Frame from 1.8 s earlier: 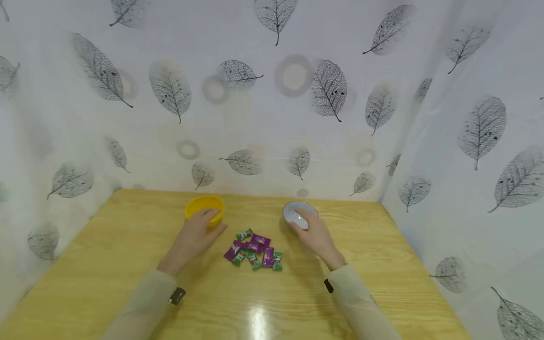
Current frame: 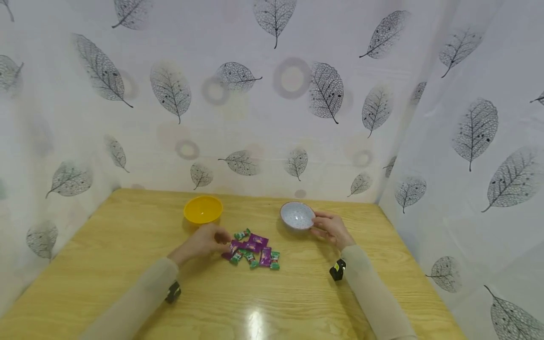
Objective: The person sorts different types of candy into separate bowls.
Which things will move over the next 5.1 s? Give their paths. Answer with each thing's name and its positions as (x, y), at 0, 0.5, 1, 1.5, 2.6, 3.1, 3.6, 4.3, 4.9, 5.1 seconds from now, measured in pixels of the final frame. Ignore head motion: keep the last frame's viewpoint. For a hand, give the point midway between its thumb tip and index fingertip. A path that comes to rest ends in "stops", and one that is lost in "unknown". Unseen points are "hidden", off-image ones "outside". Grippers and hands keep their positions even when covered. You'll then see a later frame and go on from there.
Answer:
purple wrapped candy: (232, 249) (233, 248) (231, 248) (228, 249) (241, 230) (249, 220) (264, 216) (280, 213) (291, 223) (297, 222)
left hand: (230, 248) (232, 250) (229, 251) (226, 251) (241, 233) (250, 222) (264, 218) (281, 216) stops

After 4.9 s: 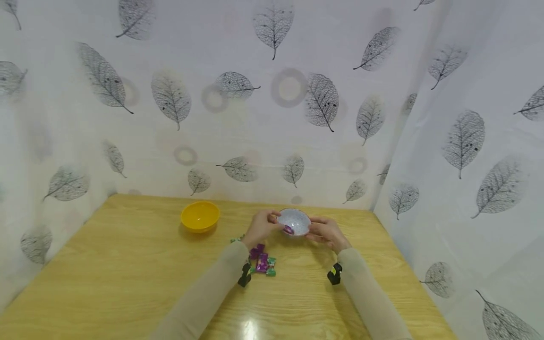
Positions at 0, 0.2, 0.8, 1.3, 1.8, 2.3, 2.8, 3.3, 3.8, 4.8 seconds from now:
left hand: (282, 222) (278, 222) (265, 228) (259, 233) (248, 239) (243, 250) (245, 252) (247, 254) (247, 254) (251, 245)

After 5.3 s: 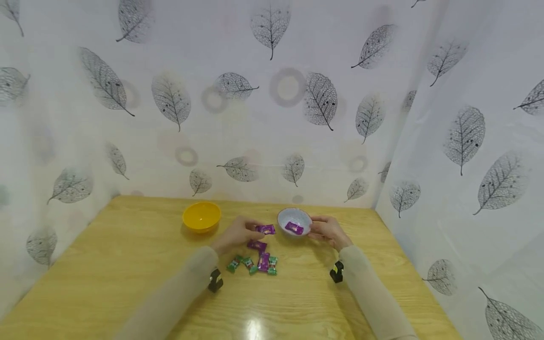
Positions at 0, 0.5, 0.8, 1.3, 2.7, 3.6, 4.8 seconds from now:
purple wrapped candy: (265, 229) (274, 223) (279, 222) (284, 220) (290, 229) stops
left hand: (265, 232) (273, 226) (278, 225) (282, 223) (272, 230) (255, 242) (256, 249)

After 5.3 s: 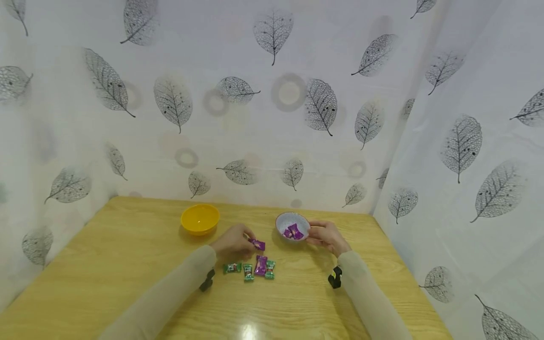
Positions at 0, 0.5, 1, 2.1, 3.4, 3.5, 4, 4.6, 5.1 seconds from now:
purple wrapped candy: (257, 244) (261, 237) (270, 232) (282, 221) (284, 228) stops
left hand: (255, 250) (259, 242) (268, 236) (283, 223) (273, 243) (270, 245) (262, 259) (261, 266) (259, 269)

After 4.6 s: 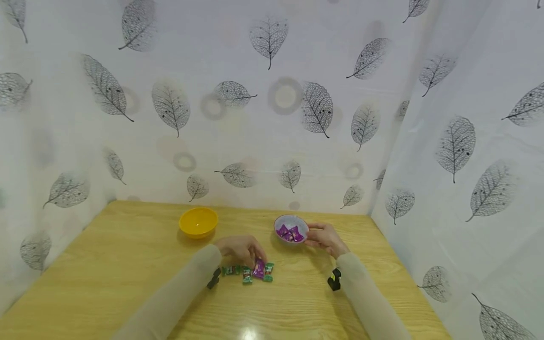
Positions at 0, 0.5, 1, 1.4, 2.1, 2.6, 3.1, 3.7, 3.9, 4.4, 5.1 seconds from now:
purple wrapped candy: (259, 269) (258, 271) (260, 263) (264, 256) (276, 241) (283, 232) (290, 232) stops
left hand: (259, 268) (258, 271) (258, 265) (261, 259) (274, 245) (280, 233) (286, 230) (281, 229) (279, 228) (270, 226) (238, 218)

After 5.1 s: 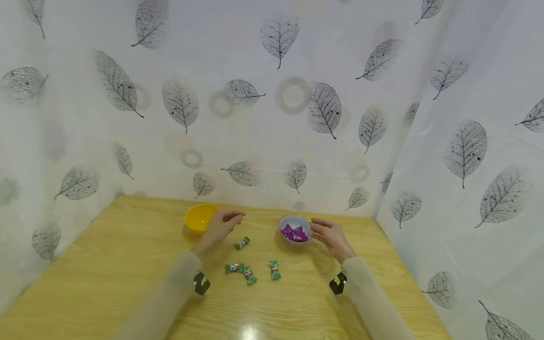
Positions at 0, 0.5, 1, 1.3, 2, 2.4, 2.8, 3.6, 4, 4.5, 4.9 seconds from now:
green wrapped candy: (275, 270) (275, 270) (275, 270) (275, 270) (275, 270) (275, 270) (274, 275) (273, 271) (264, 267) (254, 258) (249, 249)
left hand: (243, 216) (225, 214) (203, 206) (191, 204) (187, 211) (189, 214) stops
right hand: (312, 223) (300, 225) (284, 241) (279, 255) (276, 266) (273, 270) (273, 276) (273, 274) (267, 270) (256, 261) (249, 252)

